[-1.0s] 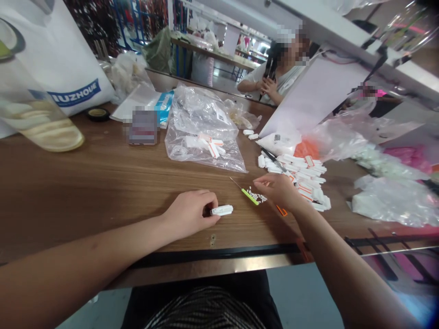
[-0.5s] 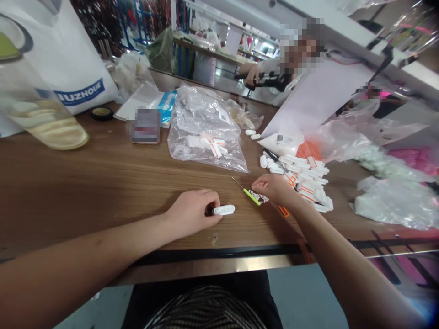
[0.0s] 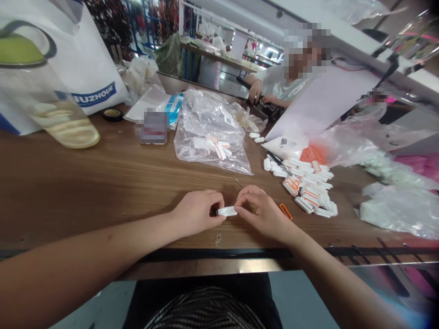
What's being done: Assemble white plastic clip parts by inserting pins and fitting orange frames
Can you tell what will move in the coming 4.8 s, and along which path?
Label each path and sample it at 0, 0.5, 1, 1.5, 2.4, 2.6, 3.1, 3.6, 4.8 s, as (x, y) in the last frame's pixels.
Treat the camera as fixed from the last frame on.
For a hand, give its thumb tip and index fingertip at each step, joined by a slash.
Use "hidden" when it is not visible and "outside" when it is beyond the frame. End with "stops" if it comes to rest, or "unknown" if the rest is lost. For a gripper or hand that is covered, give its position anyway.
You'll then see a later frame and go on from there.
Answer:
right hand: (239, 206)/(240, 210) (234, 209)/(235, 213) (235, 215)/(231, 218) (275, 200)/(273, 202) (276, 199)/(273, 201) (276, 198)/(274, 201) (275, 200)/(272, 204) stops

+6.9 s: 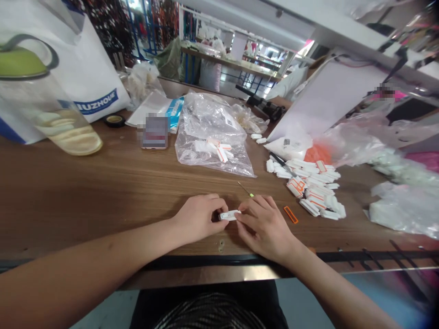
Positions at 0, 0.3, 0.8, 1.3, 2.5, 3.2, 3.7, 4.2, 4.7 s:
right hand: (240, 221)/(236, 223) (271, 202)/(269, 206) (281, 203)/(276, 206) (283, 202)/(278, 206) (279, 203)/(278, 206) (241, 213)/(241, 217) (242, 220)/(238, 221) (275, 199)/(272, 201) (280, 200)/(279, 205)

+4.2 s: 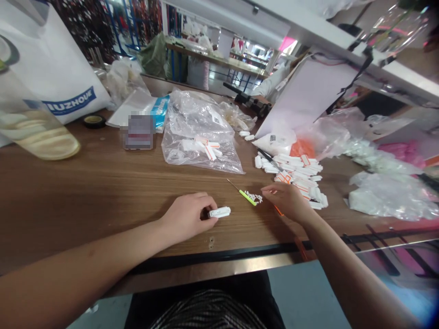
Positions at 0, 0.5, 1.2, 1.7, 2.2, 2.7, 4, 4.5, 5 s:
right hand: (263, 193)/(260, 195) (269, 195)/(267, 199) (266, 194)/(266, 198) (269, 193)/(265, 193) (267, 194)/(266, 197) (229, 206)/(231, 212) (232, 207)/(231, 214) (232, 207)/(231, 213) (233, 205)/(228, 210)

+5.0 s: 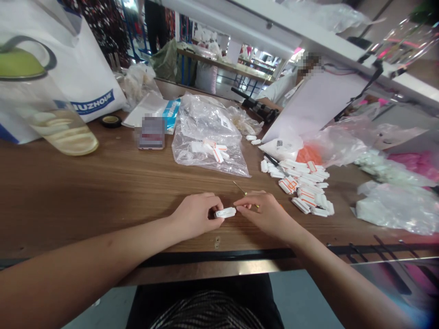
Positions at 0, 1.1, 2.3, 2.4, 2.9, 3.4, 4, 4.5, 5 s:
right hand: (239, 207)/(234, 212) (237, 210)/(235, 216) (266, 195)/(263, 200) (273, 197)/(271, 201) (272, 201)/(268, 204) (276, 200)/(269, 202) (272, 198)/(270, 200) (273, 199)/(271, 204) (253, 201)/(252, 206)

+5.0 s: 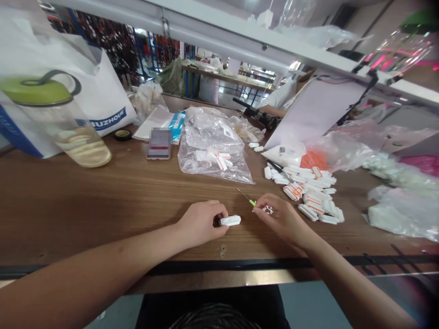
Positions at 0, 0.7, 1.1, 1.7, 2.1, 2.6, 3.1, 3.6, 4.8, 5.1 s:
right hand: (258, 209)/(258, 214) (241, 218)/(243, 222) (243, 220)/(242, 225) (266, 202)/(262, 204) (275, 205)/(273, 209) (274, 204)/(276, 208) (278, 204)/(273, 205) (277, 205)/(275, 208) (248, 215)/(249, 220) (242, 217)/(243, 223)

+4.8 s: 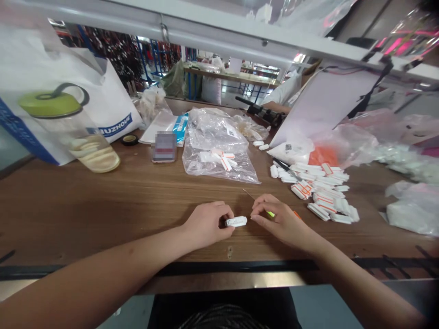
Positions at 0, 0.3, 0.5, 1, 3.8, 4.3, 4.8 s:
awl with lime-green handle: (265, 209) (265, 209) (265, 209) (265, 209) hidden (263, 182) (265, 196)
left hand: (230, 228)/(232, 223) (230, 228)/(232, 223) (230, 228)/(232, 223) (231, 227)/(232, 223) (240, 229)/(235, 219) (238, 228)/(233, 218) (234, 227)/(231, 221)
right hand: (254, 215)/(255, 220) (248, 218)/(249, 223) (247, 218)/(248, 224) (248, 222)/(243, 225) unknown

